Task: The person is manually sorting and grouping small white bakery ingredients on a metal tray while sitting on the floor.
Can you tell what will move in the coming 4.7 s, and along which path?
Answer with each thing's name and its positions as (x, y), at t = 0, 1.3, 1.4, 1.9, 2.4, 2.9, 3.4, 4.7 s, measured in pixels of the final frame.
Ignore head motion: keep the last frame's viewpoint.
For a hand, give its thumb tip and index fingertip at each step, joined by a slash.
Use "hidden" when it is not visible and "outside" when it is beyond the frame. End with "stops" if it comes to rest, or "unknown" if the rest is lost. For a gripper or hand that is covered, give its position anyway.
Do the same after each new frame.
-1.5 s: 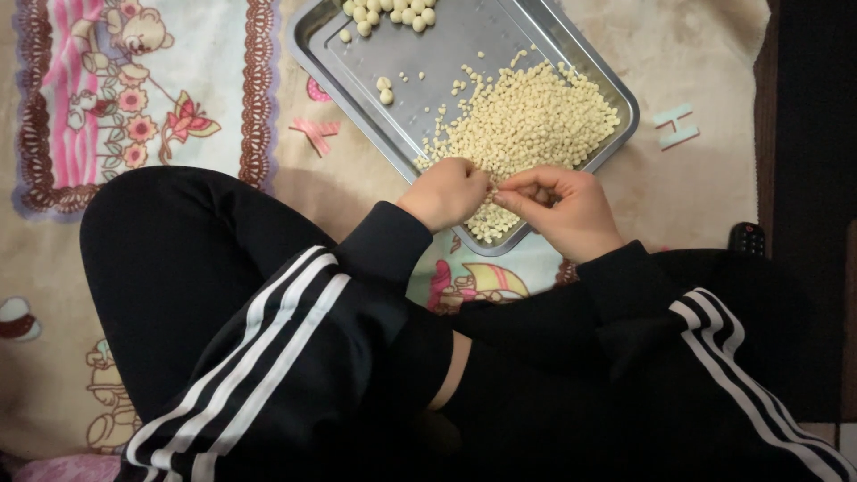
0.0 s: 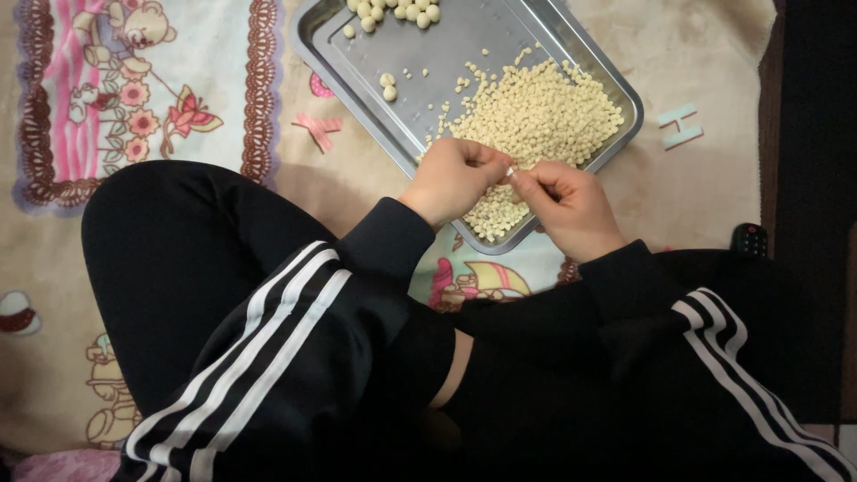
small white dough piece: (510, 171) (501, 187) (500, 188) (495, 192) (490, 197) (480, 174) (506, 186) (509, 181)
left hand: (502, 167)/(502, 169) (503, 170)/(504, 188) (507, 176)/(505, 194) (503, 169)/(491, 188) (504, 175)/(486, 214) (489, 185)/(496, 172) (496, 194)/(494, 206) (504, 182)/(502, 195)
right hand: (519, 177)/(522, 204) (508, 191)/(510, 184) (512, 182)/(511, 177) (517, 193)/(516, 189) (501, 201)/(501, 208) (500, 204)/(492, 179) (516, 178)/(512, 193) (512, 183)/(511, 174)

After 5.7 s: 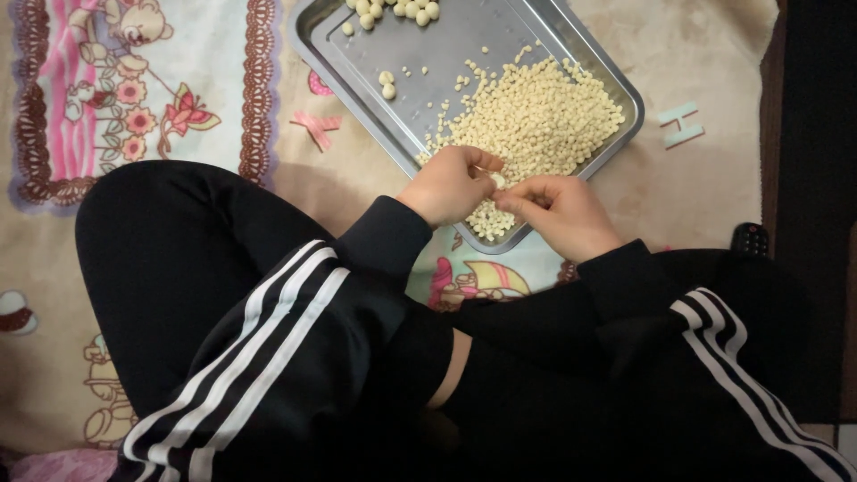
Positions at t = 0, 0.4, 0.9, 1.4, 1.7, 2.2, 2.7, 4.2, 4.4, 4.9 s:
small white dough piece: (497, 179) (510, 185) (508, 186) (504, 184) (501, 183) (511, 179) hidden (527, 174) (529, 177) (513, 176)
left hand: (485, 184)/(494, 172) (498, 185)/(492, 193) (502, 188)/(491, 200) (496, 175)/(489, 187) (499, 173)/(489, 192) (505, 180)/(496, 195) (492, 181)/(486, 191) (515, 169)/(511, 188) (510, 179)/(504, 196) (516, 171)/(498, 191)
right hand: (499, 204)/(505, 209) (512, 198)/(508, 180) (517, 189)/(512, 181) (510, 184)/(517, 212) (495, 218)/(501, 212) (508, 192)/(511, 174) (530, 163)/(523, 194) (510, 183)/(531, 168) (510, 184)/(529, 170) (519, 174)/(518, 173)

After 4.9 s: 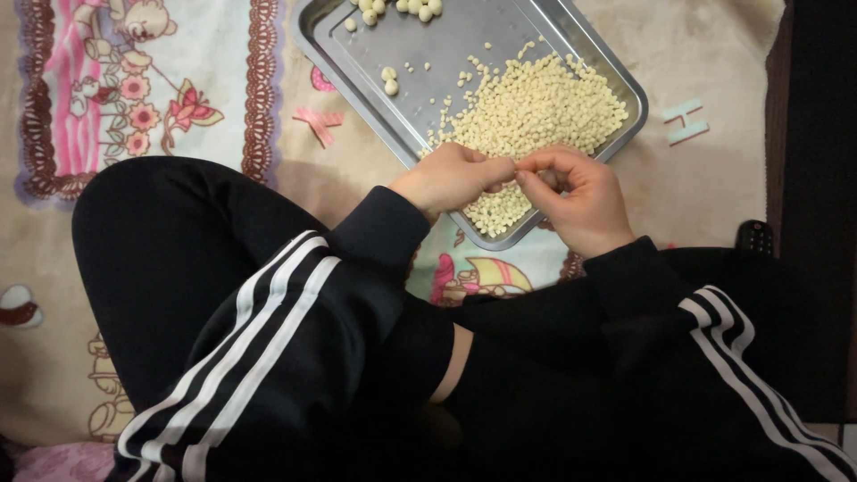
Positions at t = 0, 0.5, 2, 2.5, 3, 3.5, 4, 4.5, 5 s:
left hand: (519, 170)/(501, 190) (504, 165)/(483, 193) (502, 177)/(503, 176) (510, 170)/(503, 179) (508, 163)/(495, 183) (503, 179)/(494, 193) (511, 180)/(499, 194) (507, 183)/(495, 208) (498, 191)/(474, 217)
right hand: (522, 173)/(521, 171) (521, 169)/(525, 200) (512, 188)/(508, 172) (517, 178)/(518, 171) (515, 191)/(521, 207) (507, 207)/(509, 193) (518, 187)/(512, 178) (516, 181)/(520, 211) (512, 217)/(510, 206)

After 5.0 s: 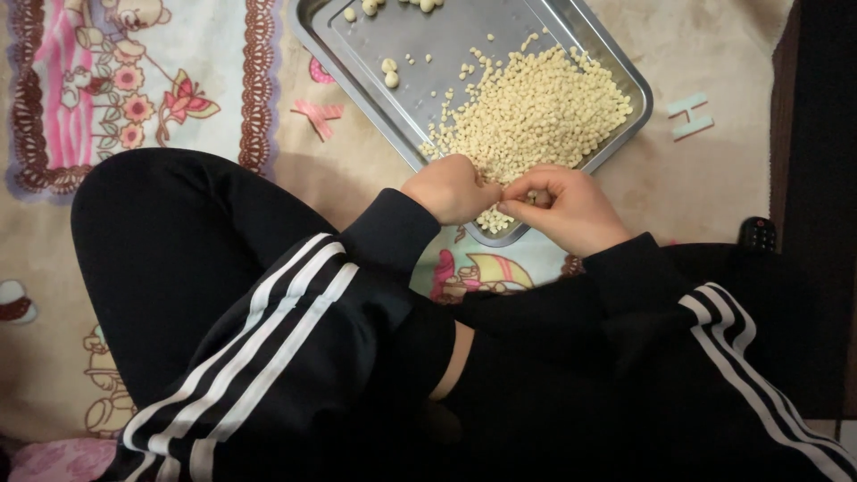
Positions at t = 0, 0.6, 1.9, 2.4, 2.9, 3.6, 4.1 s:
left hand: (497, 186)/(472, 212) (496, 187)/(482, 200) (505, 161)/(504, 152) (508, 164)/(506, 158) (503, 158)/(502, 152) (506, 168)/(501, 158) (512, 165)/(504, 167)
right hand: (510, 212)/(508, 201) (520, 197)/(514, 187) (513, 178)/(514, 157) (532, 162)/(526, 169) (507, 199)/(503, 194) (515, 179)/(514, 163) (521, 177)/(518, 167)

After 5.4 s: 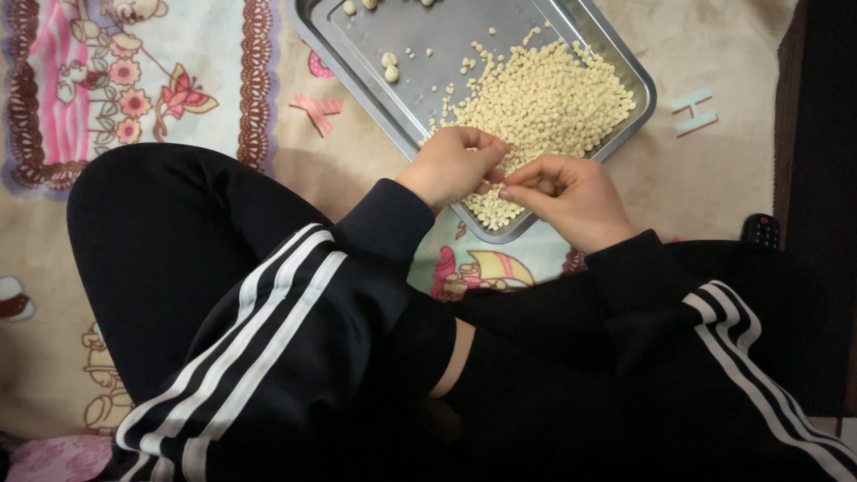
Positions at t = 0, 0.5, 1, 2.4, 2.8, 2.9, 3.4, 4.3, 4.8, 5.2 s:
left hand: (500, 147)/(502, 155) (497, 149)/(502, 157) (497, 152)/(502, 157) (494, 161)/(491, 166) (497, 166)/(490, 169) (499, 169)/(493, 178) (504, 171)/(497, 181) (512, 165)/(506, 173) (503, 158)/(494, 163) (508, 161)/(502, 175)
right hand: (510, 197)/(510, 183) (525, 178)/(520, 171) (524, 182)/(520, 172) (515, 186)/(512, 196) (508, 190)/(509, 201) (510, 194)/(516, 185) (525, 169)/(520, 163) (539, 151)/(533, 168) (513, 195)/(515, 200) (516, 178)/(515, 160)

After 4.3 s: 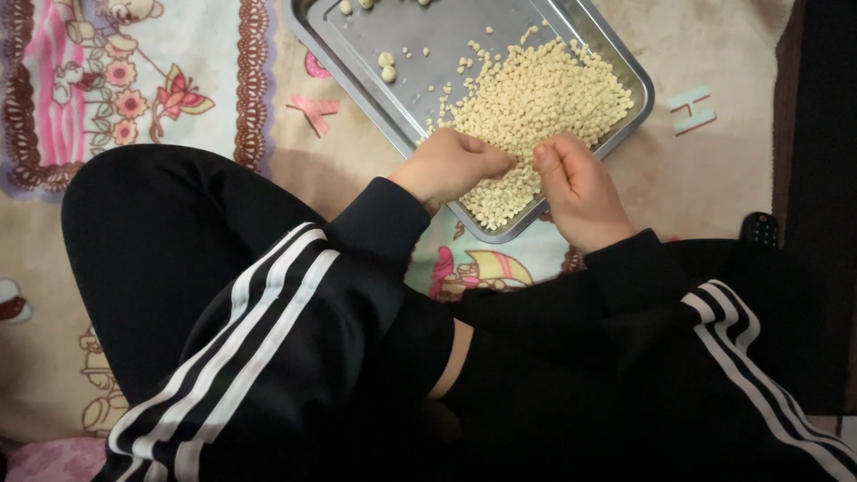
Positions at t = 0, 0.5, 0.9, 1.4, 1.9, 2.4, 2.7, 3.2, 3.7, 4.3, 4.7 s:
left hand: (513, 164)/(507, 172) (504, 157)/(495, 162) (509, 160)/(502, 174) (517, 175)/(503, 185) (503, 159)/(493, 167) (510, 168)/(506, 182) (514, 163)/(503, 174) (501, 164)/(497, 152) (514, 171)/(503, 152) (498, 153)/(500, 145) (490, 174)/(489, 175)
right hand: (540, 150)/(534, 168) (514, 195)/(516, 199) (517, 177)/(516, 159) (529, 166)/(524, 171) (524, 181)/(515, 172) (525, 170)/(520, 164) (525, 176)/(525, 172) (512, 202)/(504, 190) (517, 181)/(513, 169) (520, 172)/(518, 190) (508, 211)/(502, 197)

